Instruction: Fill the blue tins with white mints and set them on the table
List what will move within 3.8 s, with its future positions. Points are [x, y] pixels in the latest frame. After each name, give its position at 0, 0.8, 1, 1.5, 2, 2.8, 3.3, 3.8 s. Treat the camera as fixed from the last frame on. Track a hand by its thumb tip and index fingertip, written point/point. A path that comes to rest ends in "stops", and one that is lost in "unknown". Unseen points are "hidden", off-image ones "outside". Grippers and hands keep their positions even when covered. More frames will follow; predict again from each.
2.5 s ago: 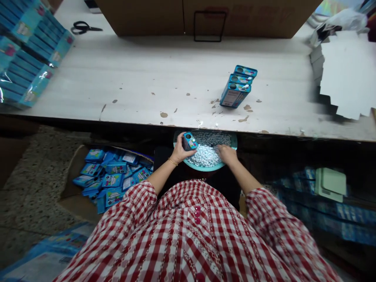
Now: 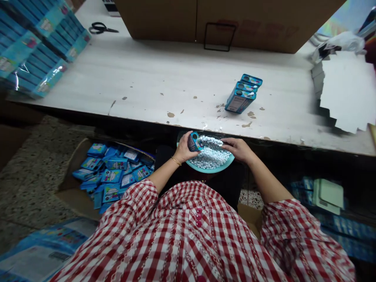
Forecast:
narrow metal scoop: [214, 142] [228, 152] [215, 150] [214, 145] [212, 141] [214, 149] [214, 145] [212, 142]
left hand: [198, 152]/[192, 132] [198, 152]/[190, 134] [202, 152]/[194, 135] [196, 152]/[187, 132] [201, 155]/[199, 136] [201, 155]/[194, 135] [198, 156]/[194, 137] [199, 156]/[197, 137]
right hand: [221, 146]/[217, 142] [234, 154]/[233, 151] [216, 153]/[216, 151] [220, 150]/[217, 146] [216, 144]/[217, 141] [214, 151]/[214, 149] [221, 149]/[218, 145] [220, 146]/[220, 142]

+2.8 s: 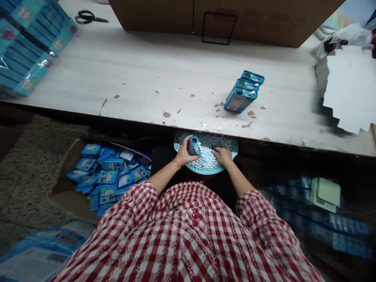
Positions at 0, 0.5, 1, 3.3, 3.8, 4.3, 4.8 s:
narrow metal scoop: [213, 150] [212, 146] [211, 144] [216, 150] [227, 155] [212, 150] [211, 143]
blue mint tin: [194, 146] [193, 148] [195, 148] [238, 107] stops
blue mint tin: hidden hidden hidden [142, 167] [160, 165] [183, 153] [192, 145]
left hand: [199, 156]/[192, 136] [196, 157]/[192, 138] [196, 157]/[195, 138] [142, 170]/[139, 166] [159, 170]/[160, 160] [182, 159]/[180, 147] [192, 150]/[192, 139]
right hand: [212, 152]/[212, 149] [220, 151]/[217, 146] [219, 148]/[218, 144] [221, 159]/[223, 156] [232, 161]/[233, 156] [210, 151]/[211, 148] [221, 147]/[217, 141]

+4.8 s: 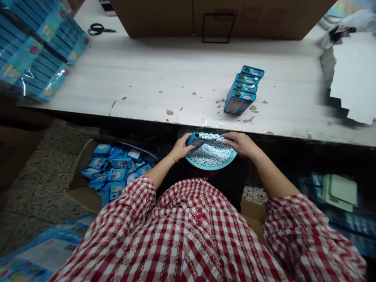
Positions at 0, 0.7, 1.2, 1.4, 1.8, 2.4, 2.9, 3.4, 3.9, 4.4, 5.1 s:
narrow metal scoop: [214, 138] [218, 135] [215, 146] [215, 148] [217, 137] [216, 135] [214, 145] [215, 138] [209, 138] [218, 149] [217, 139]
right hand: [223, 141]/[220, 137] [227, 138]/[227, 135] [213, 148]/[213, 147] [216, 149]/[215, 145] [227, 142]/[223, 137] [225, 140]/[226, 136] [213, 148]/[213, 145] [224, 143]/[221, 139] [214, 139]/[218, 138] [221, 151]/[220, 148] [226, 144]/[222, 140]

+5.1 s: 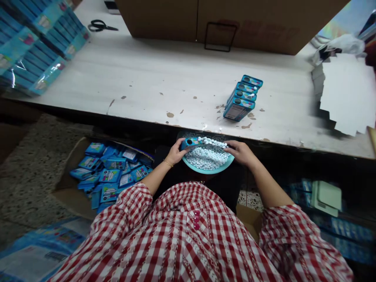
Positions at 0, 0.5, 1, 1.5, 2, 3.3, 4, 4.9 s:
narrow metal scoop: [215, 143] [209, 144] [226, 153] [211, 149] [207, 145] [250, 136] [242, 145] [219, 155]
blue mint tin: [190, 143] [196, 145] [193, 147] [192, 142] [194, 145] [213, 126] [239, 113] [239, 112]
left hand: [189, 149]/[187, 140] [195, 151]/[196, 142] [190, 153]/[189, 144] [190, 148]/[187, 138] [192, 150]/[194, 141] [210, 131]/[210, 120] [236, 120]/[229, 104] [141, 173]/[139, 164]
right hand: [224, 149]/[220, 144] [216, 147]/[216, 142] [234, 156]/[233, 152] [216, 153]/[214, 149] [215, 148]/[214, 145] [249, 146]/[249, 147] [241, 155]/[242, 154] [222, 166]/[226, 162]

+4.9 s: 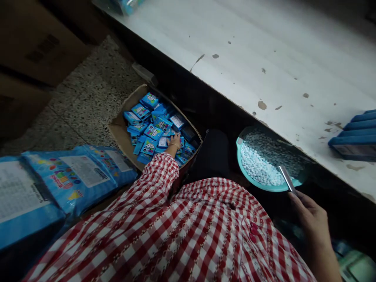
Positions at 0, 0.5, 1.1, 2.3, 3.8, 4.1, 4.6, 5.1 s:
narrow metal scoop: [287, 179] [279, 176] [286, 180] [300, 170] [295, 165] [299, 170] [293, 177] [268, 163]
blue mint tin: hidden [181, 139] [217, 172] [270, 155] [267, 150] [271, 156] [262, 149] [264, 150]
left hand: [180, 144]/[180, 134] [181, 141]/[178, 137] [219, 185]/[219, 162] [267, 163]/[278, 151] [263, 158]/[270, 144] [265, 161]/[279, 152] [261, 158]/[263, 144] [263, 157]/[262, 144]
right hand: [289, 195]/[289, 190] [282, 189]/[281, 185] [293, 190]/[293, 184] [312, 182]/[306, 170] [303, 178]/[300, 167] [310, 180]/[304, 169] [303, 189]/[300, 180] [271, 170]/[272, 163]

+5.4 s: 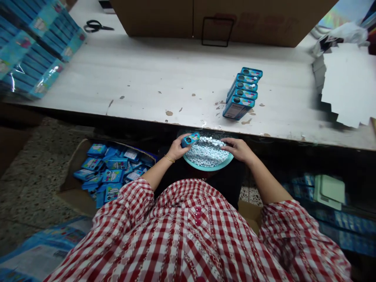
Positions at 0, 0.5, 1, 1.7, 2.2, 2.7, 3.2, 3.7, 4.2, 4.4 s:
narrow metal scoop: [213, 142] [208, 141] [214, 151] [211, 142] [208, 142] [214, 152] [211, 145] [207, 142] [214, 143] [219, 152]
blue mint tin: [190, 140] [198, 143] [194, 143] [191, 141] [197, 143] [195, 142] [185, 140] [196, 143] [195, 143] [192, 144]
left hand: [191, 147]/[191, 135] [195, 150]/[201, 138] [195, 147]/[193, 140] [192, 148]/[193, 136] [194, 149]/[199, 138] [197, 149]/[195, 138] [187, 146]/[185, 134] [194, 150]/[198, 138] [193, 150]/[197, 138] [192, 150]/[194, 139]
right hand: [221, 147]/[218, 142] [214, 145]/[215, 143] [217, 153]/[215, 150] [220, 148]/[216, 142] [214, 146]/[215, 142] [217, 153]/[215, 150] [217, 150]/[215, 144] [215, 145]/[214, 142] [223, 149]/[221, 144] [224, 155]/[223, 151]

